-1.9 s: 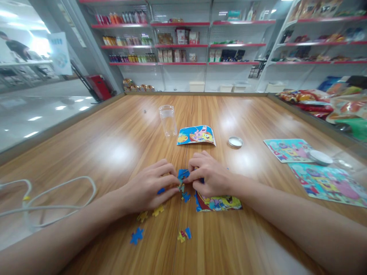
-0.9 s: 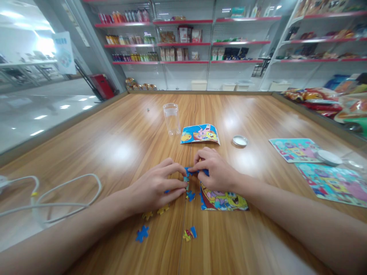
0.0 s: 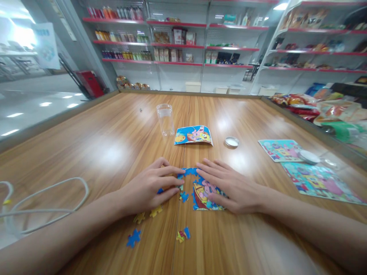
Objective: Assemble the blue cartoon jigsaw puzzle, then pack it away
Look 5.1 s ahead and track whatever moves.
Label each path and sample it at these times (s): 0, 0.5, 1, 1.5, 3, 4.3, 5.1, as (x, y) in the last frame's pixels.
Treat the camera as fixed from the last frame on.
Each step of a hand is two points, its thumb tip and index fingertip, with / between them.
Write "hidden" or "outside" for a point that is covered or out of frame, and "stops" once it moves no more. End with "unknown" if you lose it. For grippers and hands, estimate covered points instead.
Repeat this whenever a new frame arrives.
blue puzzle piece with yellow tip: (184, 196) (184, 196) (184, 196) (184, 196) (184, 196) (176, 206) (172, 210)
left hand: (176, 189)/(185, 185) (173, 188)/(182, 185) (183, 209)/(199, 195) (175, 194)/(187, 191) (151, 181)/(152, 185) (172, 207)/(174, 209) (168, 209)/(176, 210)
right hand: (209, 198)/(195, 170) (214, 187)/(200, 164) (216, 183)/(209, 178) (209, 211)/(204, 202) (217, 169)/(212, 169) (221, 175)/(222, 176) (222, 188)/(222, 184)

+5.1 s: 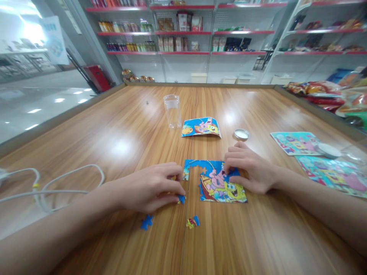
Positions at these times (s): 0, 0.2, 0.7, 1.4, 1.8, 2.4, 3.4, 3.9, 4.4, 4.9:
teal and yellow puzzle piece: hidden hidden hidden (216, 197) (215, 205) (200, 225) stops
blue puzzle piece: (228, 178) (227, 182) (225, 186) (224, 193) (224, 198) (218, 213) (203, 178) (191, 169) (190, 169) (193, 164)
left hand: (177, 198)/(184, 199) (175, 198)/(179, 201) (195, 223)/(213, 203) (191, 213)/(210, 196) (190, 209)/(204, 201) (189, 212)/(203, 201) (177, 184)/(188, 180) stops
right hand: (230, 180)/(231, 176) (231, 183)/(230, 179) (230, 186)/(229, 183) (225, 198)/(214, 192) (227, 194)/(220, 194) (224, 218)/(223, 211) (207, 178)/(206, 178) (196, 168)/(194, 169) (194, 173)/(194, 170) (198, 157)/(199, 160)

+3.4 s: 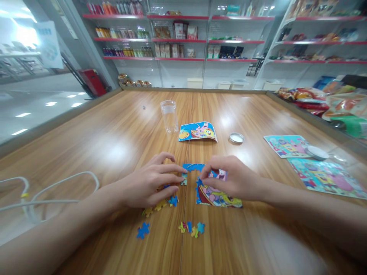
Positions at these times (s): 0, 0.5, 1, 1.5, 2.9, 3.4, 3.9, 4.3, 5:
blue puzzle piece: (200, 182) (187, 173) (187, 173) (190, 168) (187, 167) (187, 174) (186, 176) (187, 168) (188, 170)
left hand: (174, 189)/(185, 185) (174, 186)/(183, 184) (173, 187)/(184, 184) (175, 188)/(184, 184) (182, 172)/(184, 172) (181, 177)/(186, 175) stops
right hand: (204, 182)/(202, 182) (193, 172)/(191, 173) (191, 177)/(191, 174) (194, 161)/(196, 164) (192, 166)/(191, 168) (191, 181)/(188, 176) (191, 180)/(191, 180) (193, 168)/(190, 168) (194, 171)/(192, 172)

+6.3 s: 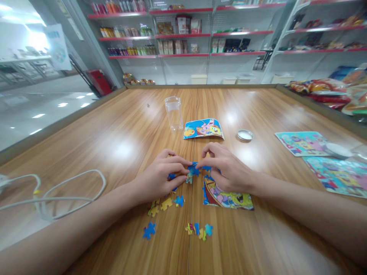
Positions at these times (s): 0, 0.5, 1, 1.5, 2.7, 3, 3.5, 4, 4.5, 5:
blue puzzle piece: hidden (170, 176) (171, 177) (182, 173) (193, 171) (196, 169) (200, 168) (204, 157) (204, 163) (202, 166)
left hand: (188, 177)/(189, 177) (171, 165)/(176, 165) (169, 177)/(170, 178) (179, 173)/(178, 173) (192, 186)/(203, 180) (188, 180)/(198, 176) (189, 181)/(196, 178) (188, 181)/(197, 177) (181, 176)/(193, 171) (184, 187)/(196, 175)
right hand: (214, 169)/(200, 170) (222, 152)/(211, 152) (220, 151)/(211, 154) (208, 156)/(205, 157) (206, 163)/(202, 164) (207, 164)/(200, 162) (207, 168)/(203, 170) (209, 157)/(205, 155) (208, 159)/(203, 157) (208, 160)/(203, 163)

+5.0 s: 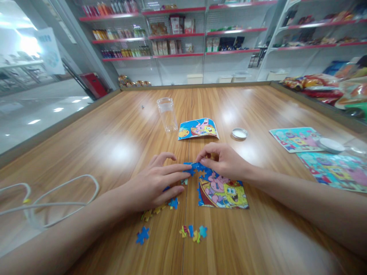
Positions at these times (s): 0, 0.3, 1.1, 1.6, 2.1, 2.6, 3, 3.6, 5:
left hand: (180, 189)/(191, 176) (180, 189)/(191, 176) (180, 189)/(191, 176) (181, 189)/(193, 176) (181, 189)/(193, 178) (167, 169)/(175, 169) (166, 176)/(164, 180) (169, 180)/(163, 183) (169, 181)/(164, 183)
right hand: (202, 161)/(198, 164) (199, 166)/(193, 169) (209, 161)/(199, 161) (209, 176)/(198, 180) (214, 165)/(198, 161) (214, 162)/(199, 162) (213, 162)/(201, 165) stops

